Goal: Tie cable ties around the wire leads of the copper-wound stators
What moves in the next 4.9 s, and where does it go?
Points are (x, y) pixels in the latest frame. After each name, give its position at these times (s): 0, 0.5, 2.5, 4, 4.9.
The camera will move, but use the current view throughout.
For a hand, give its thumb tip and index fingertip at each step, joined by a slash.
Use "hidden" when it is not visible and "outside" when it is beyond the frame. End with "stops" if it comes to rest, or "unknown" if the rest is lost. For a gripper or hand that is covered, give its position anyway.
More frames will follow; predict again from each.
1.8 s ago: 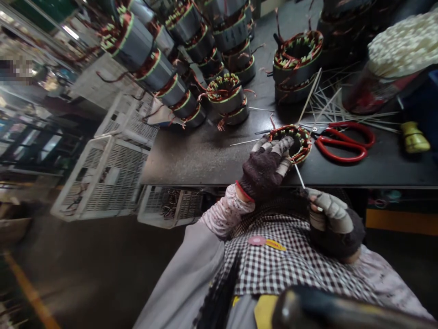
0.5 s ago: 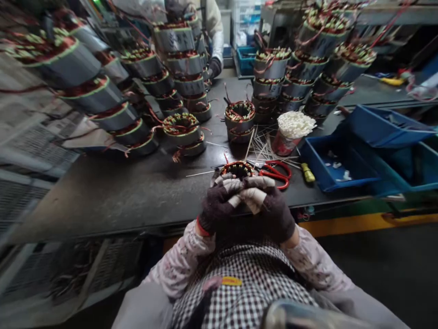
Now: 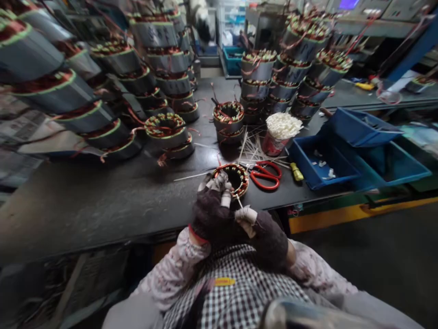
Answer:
copper-wound stator: (231, 183) (230, 182) (229, 186) (232, 101) (232, 101)
copper-wound stator: (165, 131) (165, 131) (165, 131) (171, 129) (230, 180)
red-handled scissors: (261, 174) hidden (276, 188) (260, 173) (270, 173)
white cable tie: (239, 200) (247, 172) hidden hidden hidden
left hand: (226, 189)/(227, 177) (243, 196)/(240, 184) (236, 200)/(225, 178) (186, 142)/(173, 135) (213, 198)/(221, 179)
right hand: (240, 215)/(237, 217) (255, 156)/(250, 155) (269, 184)/(272, 179) (261, 170)/(262, 168) (230, 201)/(222, 191)

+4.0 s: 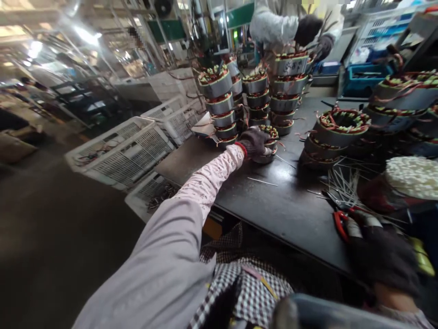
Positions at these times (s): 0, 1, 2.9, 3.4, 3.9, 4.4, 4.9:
copper-wound stator: (266, 138) (300, 204) (295, 202) stops
red-handled scissors: (340, 218) (359, 227) stops
white cable tie: hidden hidden (323, 254) (323, 259) (324, 266) (314, 253) (305, 241)
left hand: (272, 152)/(264, 143) (275, 209)/(289, 197) (297, 217)/(297, 212) (294, 214)/(296, 202) (312, 261)/(317, 253) (306, 258)/(309, 250) (293, 218)/(298, 200)
right hand: (345, 215)/(345, 213) (290, 223)/(286, 209) (330, 311)/(344, 283) unknown

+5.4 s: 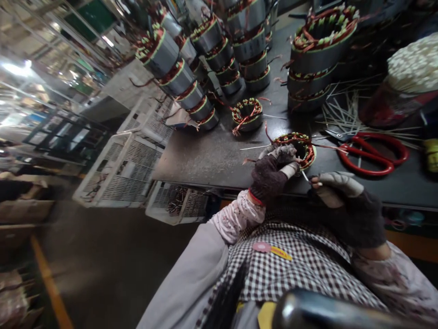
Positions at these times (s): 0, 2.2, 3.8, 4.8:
white cable tie: (305, 176) hidden hidden (351, 115)
white cable tie: hidden hidden (335, 178) (369, 189)
left hand: (296, 162)/(297, 156) (284, 174)/(294, 166) (285, 145)/(284, 124) (296, 158)/(299, 147)

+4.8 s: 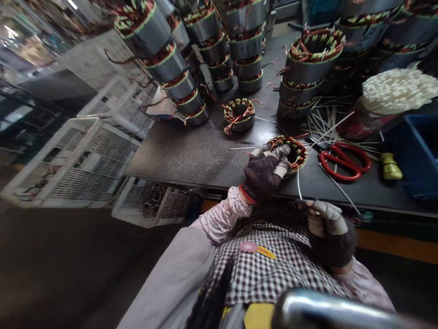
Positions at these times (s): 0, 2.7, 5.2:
white cable tie: (334, 127) (316, 115) (304, 110)
white cable tie: (344, 193) (320, 181) (281, 180)
left hand: (285, 162)/(287, 151) (299, 184)/(294, 173) (276, 161)/(284, 151)

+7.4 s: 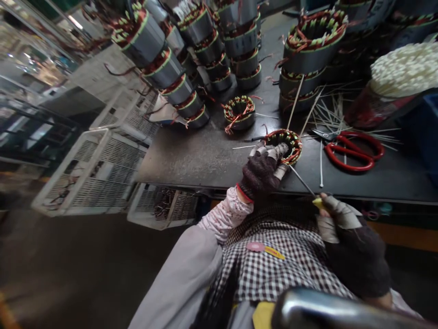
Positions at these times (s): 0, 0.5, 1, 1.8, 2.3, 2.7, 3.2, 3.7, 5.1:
copper-wound stator: (283, 148) (283, 148) (283, 147) (276, 145) (273, 148) (276, 151) (286, 153) stops
yellow-handled awl: (318, 201) (315, 201) (309, 195) (296, 195) (324, 207) (395, 171) (381, 165) stops
white cable tie: (295, 103) (296, 103) (296, 100) (285, 100) (286, 104) (297, 106) (308, 105) (305, 107) (307, 104)
white cable tie: (310, 112) (311, 115) (314, 112) (301, 110) (298, 114) (307, 119) (326, 117) hidden hidden
white cable tie: (321, 164) (321, 164) (321, 164) (321, 164) (321, 164) (321, 164) (316, 173) (292, 184) hidden
left hand: (283, 164)/(284, 149) (285, 163)/(284, 149) (288, 163)/(285, 147) (279, 160)/(274, 144) (281, 160)/(279, 153) (278, 166)/(278, 161) (287, 169)/(290, 164) (278, 163)/(284, 144) (287, 171)/(290, 162)
right hand: (318, 210)/(314, 192) (320, 208)/(316, 193) (314, 207)/(312, 192) (294, 185)/(289, 178) (326, 189)/(319, 178) (365, 175)/(364, 160) (328, 194)/(321, 189) (300, 212)/(296, 209) (299, 176)/(300, 174)

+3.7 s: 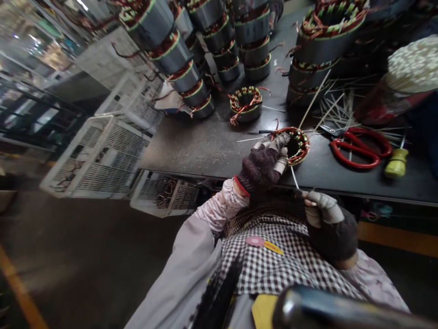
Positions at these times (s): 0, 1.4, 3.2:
red-handled scissors: (354, 146) (354, 146) (355, 169)
left hand: (282, 156)/(289, 137) (291, 164)/(294, 155) (284, 167)/(279, 145)
right hand: (300, 205)/(297, 202) (302, 169)/(304, 167) (334, 166)/(346, 163)

